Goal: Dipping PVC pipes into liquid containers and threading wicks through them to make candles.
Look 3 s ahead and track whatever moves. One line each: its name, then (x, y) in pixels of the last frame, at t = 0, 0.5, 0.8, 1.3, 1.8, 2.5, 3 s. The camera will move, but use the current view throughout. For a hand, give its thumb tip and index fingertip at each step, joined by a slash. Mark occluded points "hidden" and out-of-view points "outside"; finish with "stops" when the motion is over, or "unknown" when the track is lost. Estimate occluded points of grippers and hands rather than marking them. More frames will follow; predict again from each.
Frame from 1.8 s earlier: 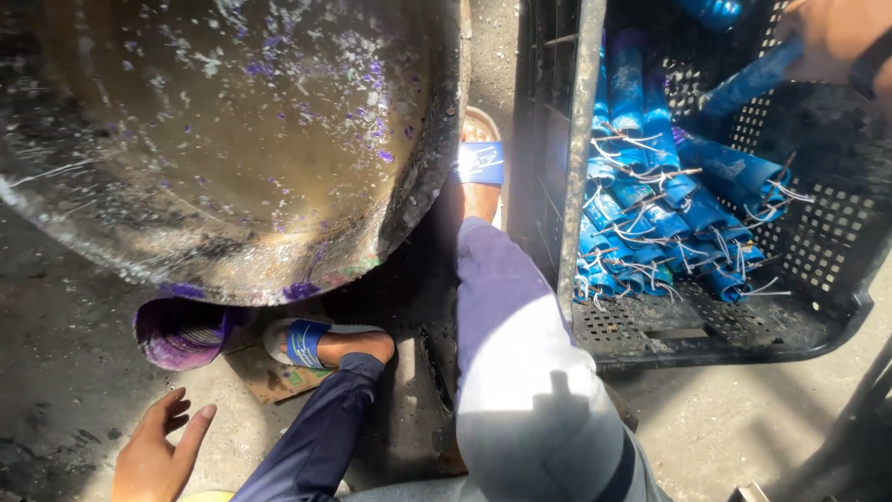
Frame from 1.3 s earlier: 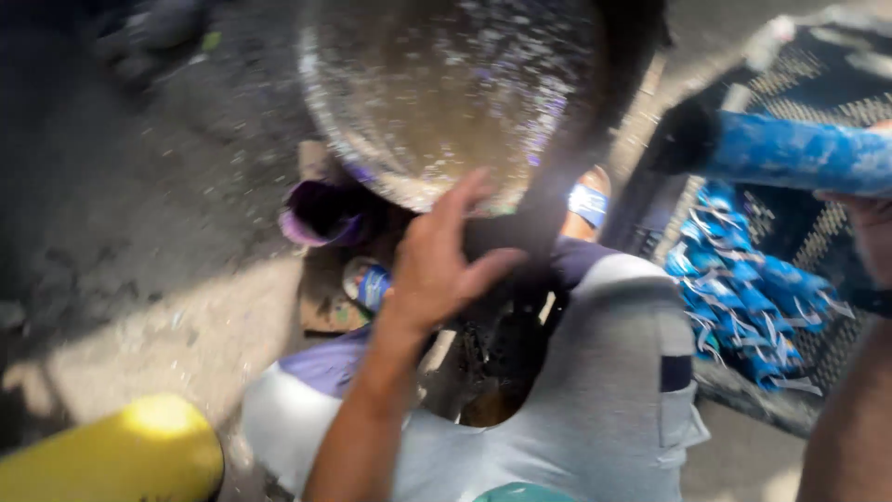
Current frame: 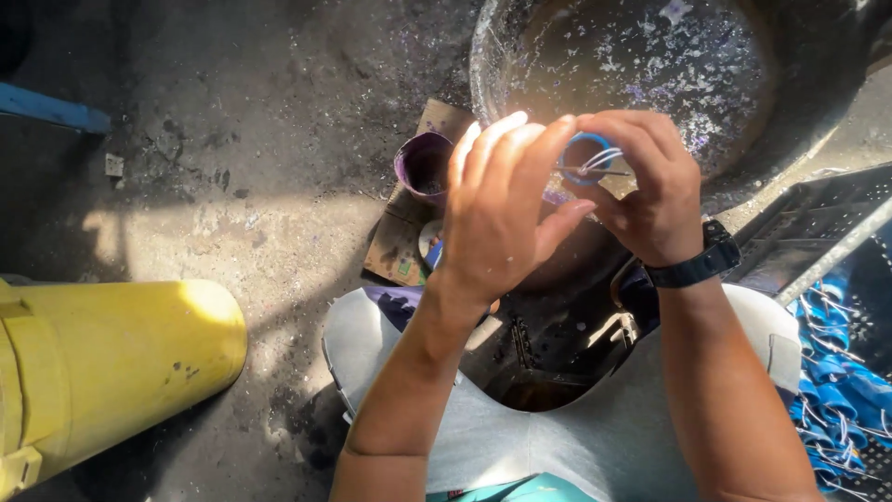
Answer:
blue PVC pipe mold with wick: (585, 156) (580, 180) (576, 179) (538, 173) (492, 159) (433, 150) (433, 151)
left hand: (596, 200)/(565, 123) (564, 195)/(550, 200) (562, 205)/(544, 182) (494, 184)/(474, 152) (411, 170)/(407, 144) (440, 151)/(415, 141) (435, 153)/(411, 142)
right hand: (567, 170)/(585, 125) (566, 205)/(562, 155) (563, 200)/(560, 152) (625, 166)/(628, 105) (596, 184)/(596, 121) (624, 133)/(637, 90) (631, 124)/(642, 88)

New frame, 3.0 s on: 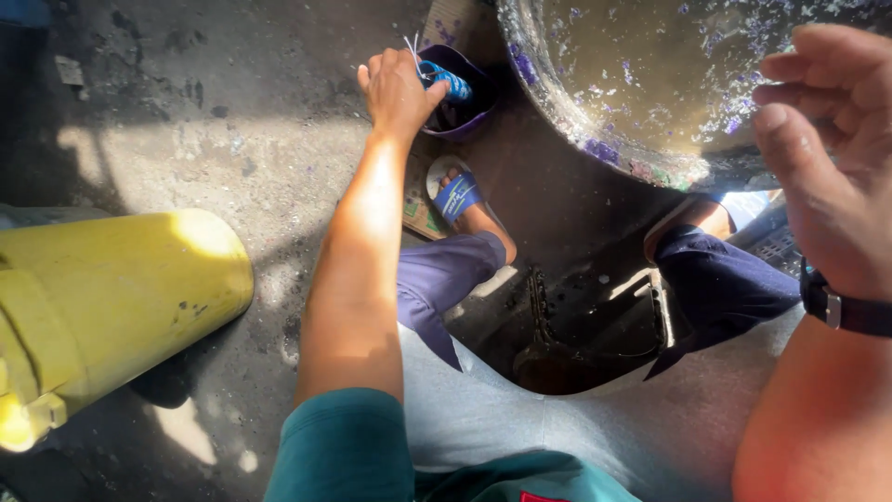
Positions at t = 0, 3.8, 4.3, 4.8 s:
blue PVC pipe mold with wick: (443, 81) (415, 77) (451, 51) (676, 42)
left hand: (446, 84)/(415, 68) (399, 76)/(360, 56) (429, 50)/(389, 17) (673, 48)/(656, 12)

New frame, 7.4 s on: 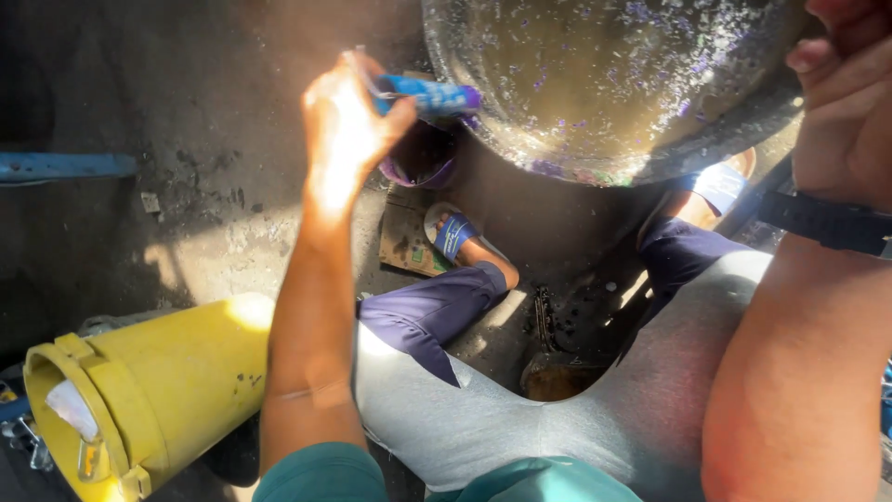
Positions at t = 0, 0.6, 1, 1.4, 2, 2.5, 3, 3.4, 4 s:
blue PVC pipe mold with wick: (425, 96) (562, 80) (522, 26) (658, 5) outside outside outside stops
left hand: (409, 99)/(378, 83) (560, 85)/(535, 63) (500, 21)/(464, 1) (638, 63)/outside (537, 164)/(508, 93) (428, 193)/(408, 157) (417, 194)/(396, 165) (398, 195)/(377, 172) (415, 189)/(400, 156)
right hand: (865, 48)/(874, 30) outside outside (686, 25)/(610, 34) outside outside outside outside outside

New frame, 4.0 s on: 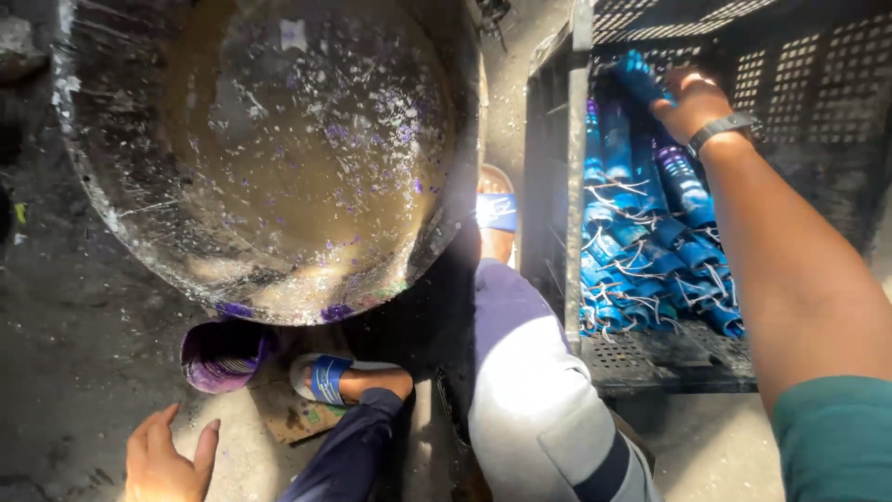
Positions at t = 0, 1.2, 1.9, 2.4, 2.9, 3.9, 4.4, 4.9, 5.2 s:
blue PVC pipe mold: (644, 84) (731, 86) outside outside (258, 470) (410, 367) hidden hidden hidden
black mold cap with white wick: hidden hidden (663, 289) (635, 264) (618, 249) (338, 443) outside outside outside
left hand: (211, 427)/(174, 408) (278, 363)/(243, 341) (432, 448)/(398, 375) outside outside/(275, 454) (410, 387)/(401, 361) outside/(270, 500) outside outside
right hand: (653, 105)/(674, 87) (750, 123)/(736, 67) (891, 146)/(863, 75) outside/(418, 450) (622, 269)/(610, 237) (362, 428)/(366, 443) outside outside (346, 413)/(354, 381)

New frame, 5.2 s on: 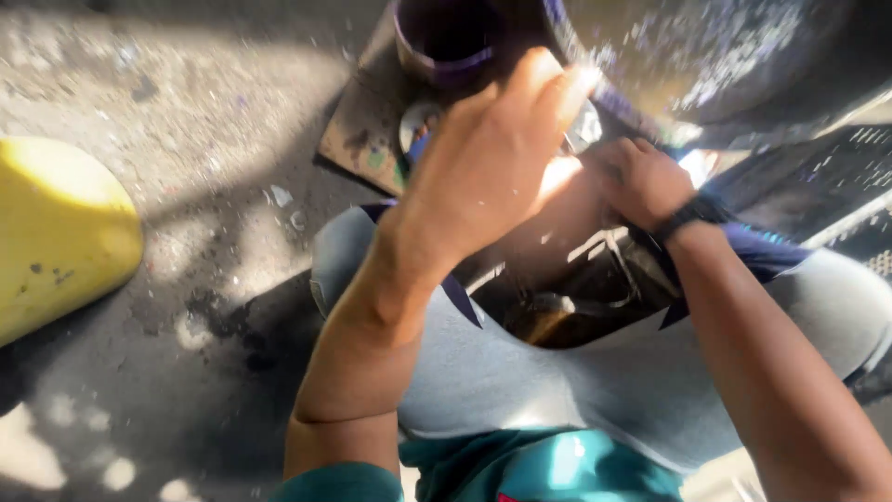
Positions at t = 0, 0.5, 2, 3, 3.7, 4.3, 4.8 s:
blue PVC pipe mold: hidden (515, 182) (575, 185) (627, 178) (659, 163) (648, 167) (645, 166)
black mold cap with white wick: (580, 128) outside hidden hidden outside (727, 246) (709, 176)
left hand: (564, 162)/(585, 78) outside unknown
right hand: (592, 168)/(593, 156) (519, 191)/(526, 174) (573, 234)/(574, 175) (616, 210)/(633, 158) (648, 190)/(679, 145) stops

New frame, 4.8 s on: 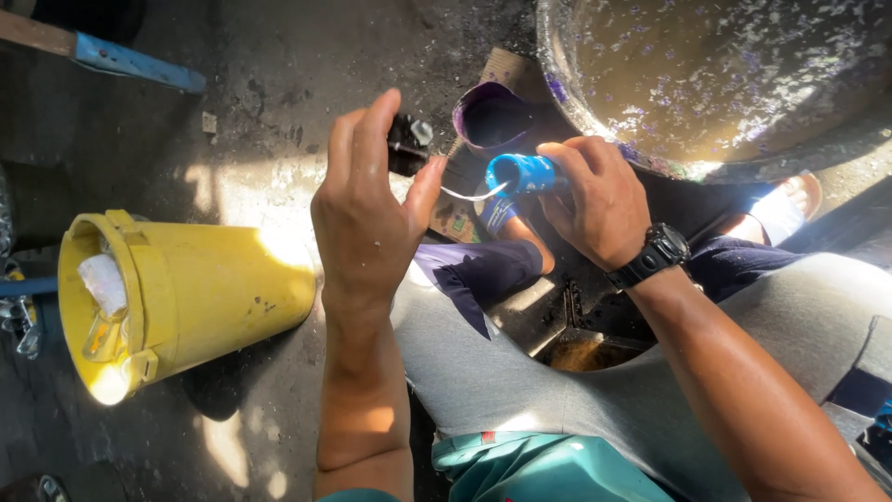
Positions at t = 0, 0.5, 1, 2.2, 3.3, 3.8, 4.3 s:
blue PVC pipe mold: (532, 173) (526, 181) (529, 180) (508, 180) hidden hidden (704, 152)
black mold cap with white wick: (407, 144) (452, 177) (487, 194) (449, 176) hidden hidden (654, 137)
left hand: (436, 156)/(393, 101) (486, 197)/(450, 134) (517, 215)/(487, 156) (450, 170)/(457, 150) (676, 256)/(661, 262) (680, 234)/(679, 237) (650, 246)/(650, 253)
right hand: (550, 187)/(544, 152) (539, 201)/(534, 160) (543, 191)/(540, 155) (613, 148)/(606, 139) unknown

